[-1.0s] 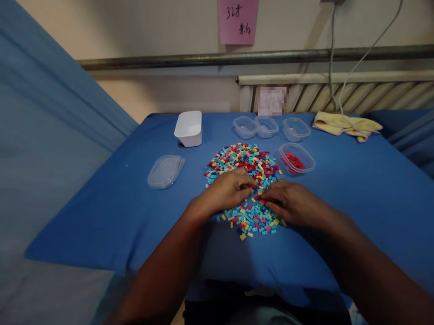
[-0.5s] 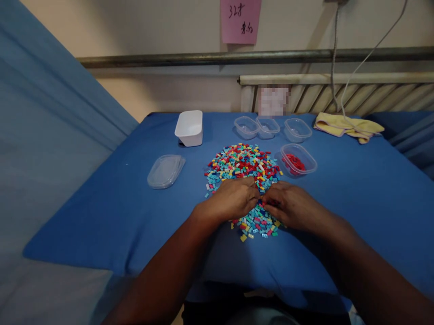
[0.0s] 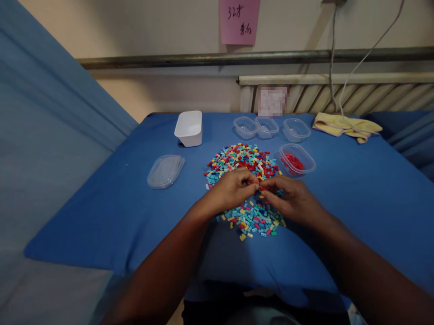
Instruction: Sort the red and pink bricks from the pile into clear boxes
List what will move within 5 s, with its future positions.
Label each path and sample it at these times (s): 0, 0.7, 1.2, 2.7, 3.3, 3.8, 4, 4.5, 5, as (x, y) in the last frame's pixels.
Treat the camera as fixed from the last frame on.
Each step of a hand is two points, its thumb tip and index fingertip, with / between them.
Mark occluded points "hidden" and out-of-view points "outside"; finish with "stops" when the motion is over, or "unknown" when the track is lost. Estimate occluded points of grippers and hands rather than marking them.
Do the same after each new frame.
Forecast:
small red brick: (260, 186) (261, 183) (268, 176) hidden hidden hidden hidden hidden hidden
left hand: (257, 187)/(256, 190) (260, 188)/(265, 173) (262, 178)/(261, 166) (256, 192)/(254, 186) (250, 188)/(248, 190) (251, 184)/(250, 184) (250, 179)/(246, 178) (250, 189)/(251, 189) (259, 181)/(255, 180)
right hand: (265, 194)/(261, 189) (262, 190)/(256, 189) (273, 179)/(270, 178) (263, 185)/(255, 183) (257, 187)/(252, 186) (263, 188)/(259, 189) (261, 189)/(256, 189) (265, 183)/(260, 180) (259, 181)/(256, 176)

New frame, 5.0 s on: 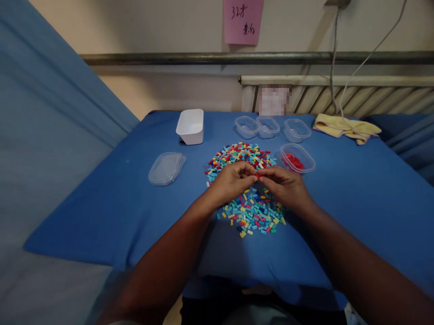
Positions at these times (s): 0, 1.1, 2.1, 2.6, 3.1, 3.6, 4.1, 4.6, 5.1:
small red brick: (258, 175) (300, 158) hidden hidden hidden hidden hidden hidden hidden
left hand: (259, 179)/(255, 178) (235, 178)/(237, 181) (244, 178)/(248, 177) (244, 179)/(243, 182) (245, 177)/(246, 179) (246, 176)/(248, 176) (250, 178)/(252, 178) (250, 177)/(252, 179) (259, 175)/(258, 176)
right hand: (259, 179)/(256, 175) (304, 160)/(298, 158) (261, 178)/(253, 174) (261, 181)/(258, 181) (263, 180)/(261, 180) (264, 179)/(263, 182) (263, 179)/(259, 175) (262, 181)/(257, 180) (259, 174)/(261, 169)

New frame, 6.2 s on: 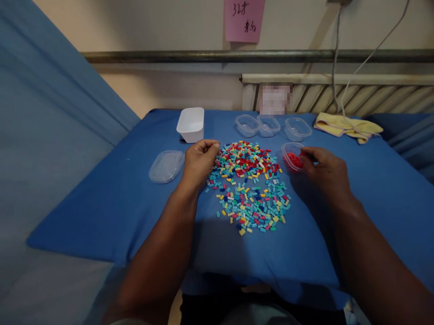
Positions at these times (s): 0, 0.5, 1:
left hand: (219, 146)/(219, 146) (214, 146)/(215, 144) (238, 156)/(231, 146)
right hand: (302, 157)/(298, 151) (269, 178)/(264, 165) (244, 202)/(249, 175)

